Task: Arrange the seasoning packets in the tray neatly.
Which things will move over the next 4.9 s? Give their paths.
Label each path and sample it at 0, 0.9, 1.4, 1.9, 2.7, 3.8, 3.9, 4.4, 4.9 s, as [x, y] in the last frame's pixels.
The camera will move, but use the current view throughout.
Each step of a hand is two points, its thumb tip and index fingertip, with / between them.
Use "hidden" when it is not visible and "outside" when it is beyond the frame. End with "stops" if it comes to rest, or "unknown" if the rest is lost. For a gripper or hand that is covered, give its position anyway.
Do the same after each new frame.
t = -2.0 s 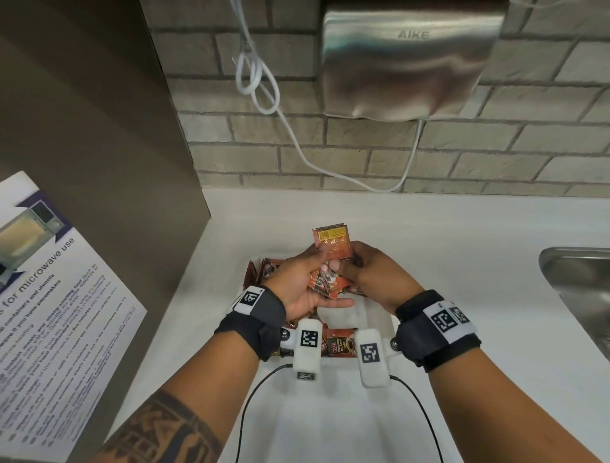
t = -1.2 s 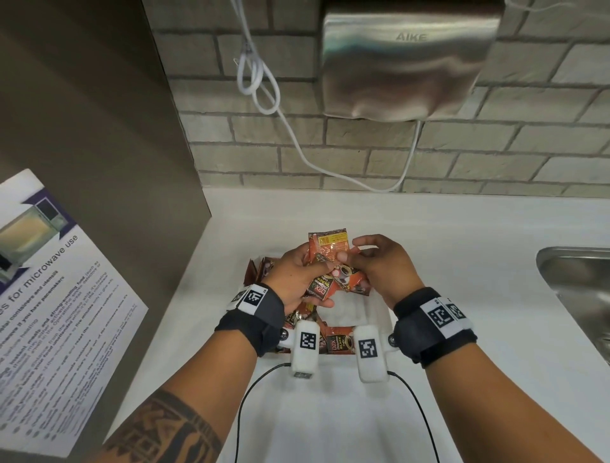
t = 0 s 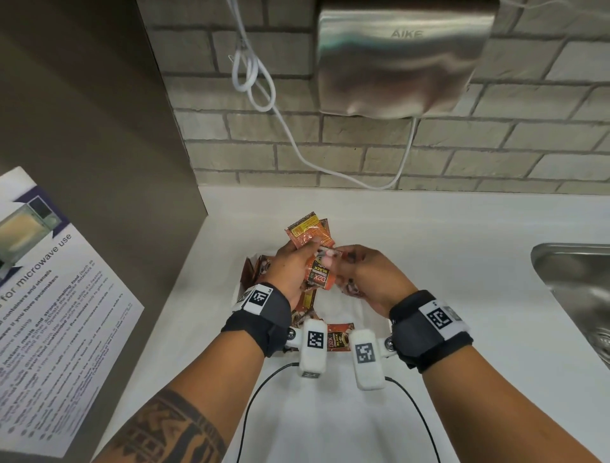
bunch of orange seasoning packets: [315, 250] [338, 261] [329, 266] [326, 261] [330, 264] [333, 265] [335, 256] [336, 248] [340, 262]
left hand: [319, 239]/[324, 237] [355, 267]/[351, 261] [344, 266]/[343, 259] [322, 233]/[331, 245] [336, 260]/[342, 256] [335, 241]/[336, 241] [320, 235]/[327, 239] [328, 237]/[330, 236] [327, 248]/[342, 246]
right hand: [324, 259]/[328, 256] [343, 241]/[351, 224] [337, 245]/[342, 233] [339, 259]/[341, 246] [353, 240]/[352, 229] [335, 273]/[333, 248] [345, 261]/[344, 236] [338, 262]/[337, 237] [344, 271]/[340, 235]

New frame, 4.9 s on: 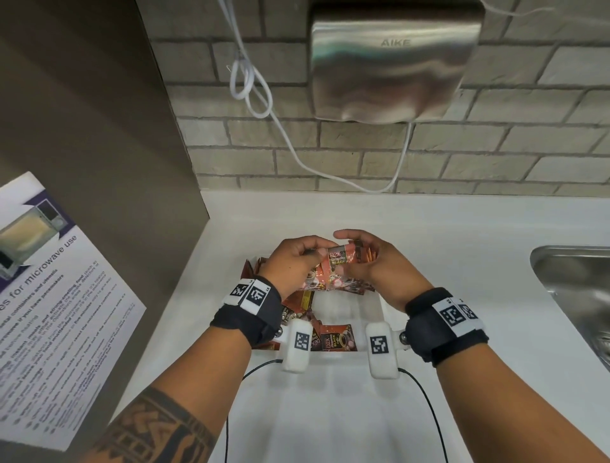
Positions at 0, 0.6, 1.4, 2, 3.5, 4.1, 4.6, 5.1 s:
bunch of orange seasoning packets: [335, 263] [338, 259] [347, 257] [332, 256] [321, 258] [352, 299] stops
orange seasoning packet: hidden hidden hidden hidden [348, 249] [356, 278] stops
left hand: [323, 250]/[337, 248] [347, 257]/[340, 244] [351, 282]/[366, 234] [341, 279]/[349, 228] [336, 272]/[330, 261] [358, 309]/[347, 314] [358, 304]/[349, 309] [352, 309]/[349, 312]
right hand: [338, 271]/[335, 236] [325, 279]/[326, 250] [327, 262]/[320, 256] [330, 255]/[328, 254] [355, 238]/[356, 240] [370, 274]/[362, 277] [366, 273]/[362, 269] [366, 271]/[365, 265]

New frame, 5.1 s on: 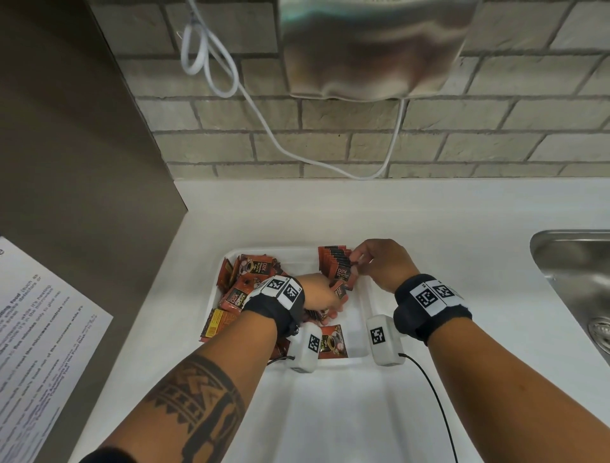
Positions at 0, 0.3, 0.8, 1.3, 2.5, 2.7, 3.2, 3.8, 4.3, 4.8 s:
bunch of orange seasoning packets: [336, 298] [327, 282] [326, 271] [332, 301] [333, 290] [329, 276] [329, 267] [319, 307] [329, 309] [329, 309]
orange seasoning packet: hidden hidden [333, 268] [341, 278] [346, 271] hidden hidden hidden hidden hidden
orange seasoning packet: hidden hidden hidden hidden hidden hidden [338, 262] [345, 278] stops
left hand: [340, 309]/[337, 312] [346, 291]/[345, 280] [342, 294]/[338, 279] [341, 310]/[327, 313] [342, 301]/[333, 304] [344, 289]/[341, 277] [345, 288]/[349, 266] [337, 306]/[324, 308] [349, 310]/[333, 313] [348, 310]/[334, 313]
right hand: [354, 267]/[353, 262] [341, 273]/[343, 265] [344, 263]/[345, 261] [352, 268]/[348, 270] [356, 260]/[353, 258] [342, 269]/[344, 261] [346, 254]/[349, 254] [353, 264]/[349, 266] [350, 275]/[343, 278] [351, 275]/[344, 270]

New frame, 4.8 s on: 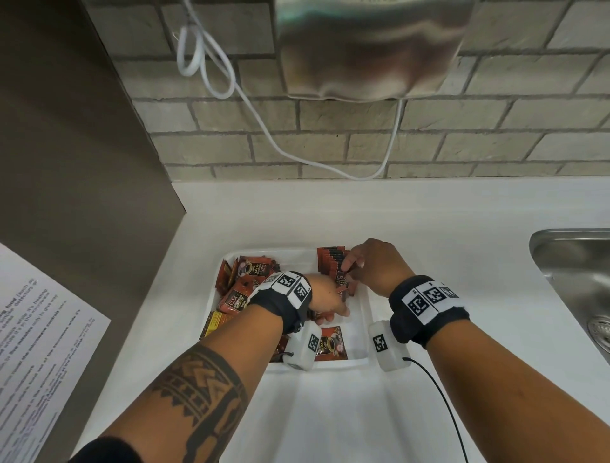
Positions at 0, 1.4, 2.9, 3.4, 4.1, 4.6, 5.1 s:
bunch of orange seasoning packets: [329, 310] [329, 300] [330, 292] [333, 276] [330, 306] [337, 305] [338, 303]
orange seasoning packet: hidden hidden hidden [335, 268] [343, 287] stops
left hand: [347, 312]/[333, 315] [340, 314]/[327, 314] [334, 307]/[345, 306] [351, 286]/[353, 277] [338, 314]/[325, 319] [345, 315]/[332, 321] [347, 314]/[335, 319]

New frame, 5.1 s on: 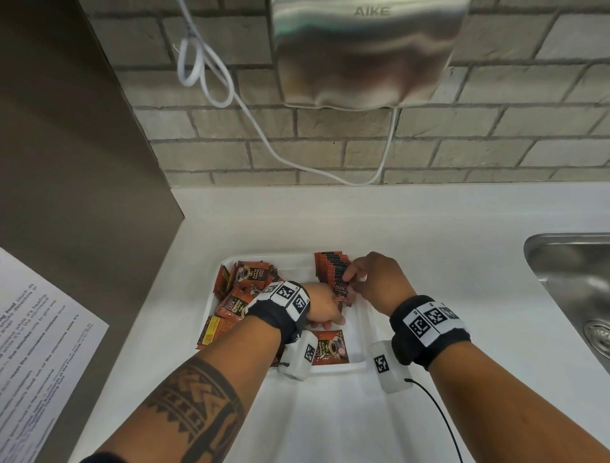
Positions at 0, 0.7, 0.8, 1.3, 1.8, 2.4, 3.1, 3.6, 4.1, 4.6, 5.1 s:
bunch of orange seasoning packets: [335, 307] [334, 292] [331, 280] [332, 277] [334, 281] [343, 297] [344, 293] [345, 293] hidden hidden hidden
left hand: [344, 319]/[332, 323] [339, 310]/[346, 310] [340, 303]/[351, 294] [347, 306]/[338, 288] [341, 303]/[329, 295] [331, 315]/[331, 312] [342, 320]/[334, 310] [343, 320]/[336, 313] [277, 311]/[293, 313] [275, 321]/[291, 296] [271, 325]/[285, 296]
right hand: [354, 284]/[346, 279] [351, 272]/[347, 278] [350, 272]/[345, 276] [345, 265]/[345, 267] [338, 268]/[339, 270] [347, 285]/[340, 293] [350, 285]/[340, 287] [350, 282]/[342, 283] [316, 324]/[312, 321] [327, 338]/[321, 332] [312, 337]/[306, 318]

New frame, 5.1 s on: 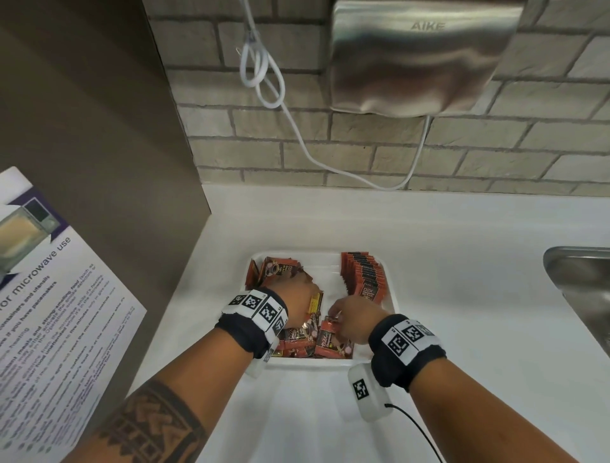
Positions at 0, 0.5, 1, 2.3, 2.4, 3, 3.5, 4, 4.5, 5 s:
handful of orange seasoning packets: [328, 336] [326, 328] [313, 322] [319, 312] [321, 310] [321, 281] [315, 274] [313, 260] [312, 266] [317, 268]
left hand: [301, 319]/[313, 292] [294, 328]/[309, 295] [285, 333]/[301, 285] [289, 334]/[300, 279] [291, 333]/[301, 280] [308, 234]/[302, 236] [320, 296]/[312, 246] [302, 274]/[304, 238] [310, 273]/[309, 246] [307, 262]/[317, 250]
right hand: [340, 333]/[333, 315] [342, 321]/[339, 317] [314, 318]/[322, 302] [329, 306]/[332, 298] [332, 304]/[334, 296] [330, 274]/[334, 268] [325, 264]/[321, 263] [327, 261]/[328, 262] [317, 262]/[330, 245] [325, 277]/[326, 265]

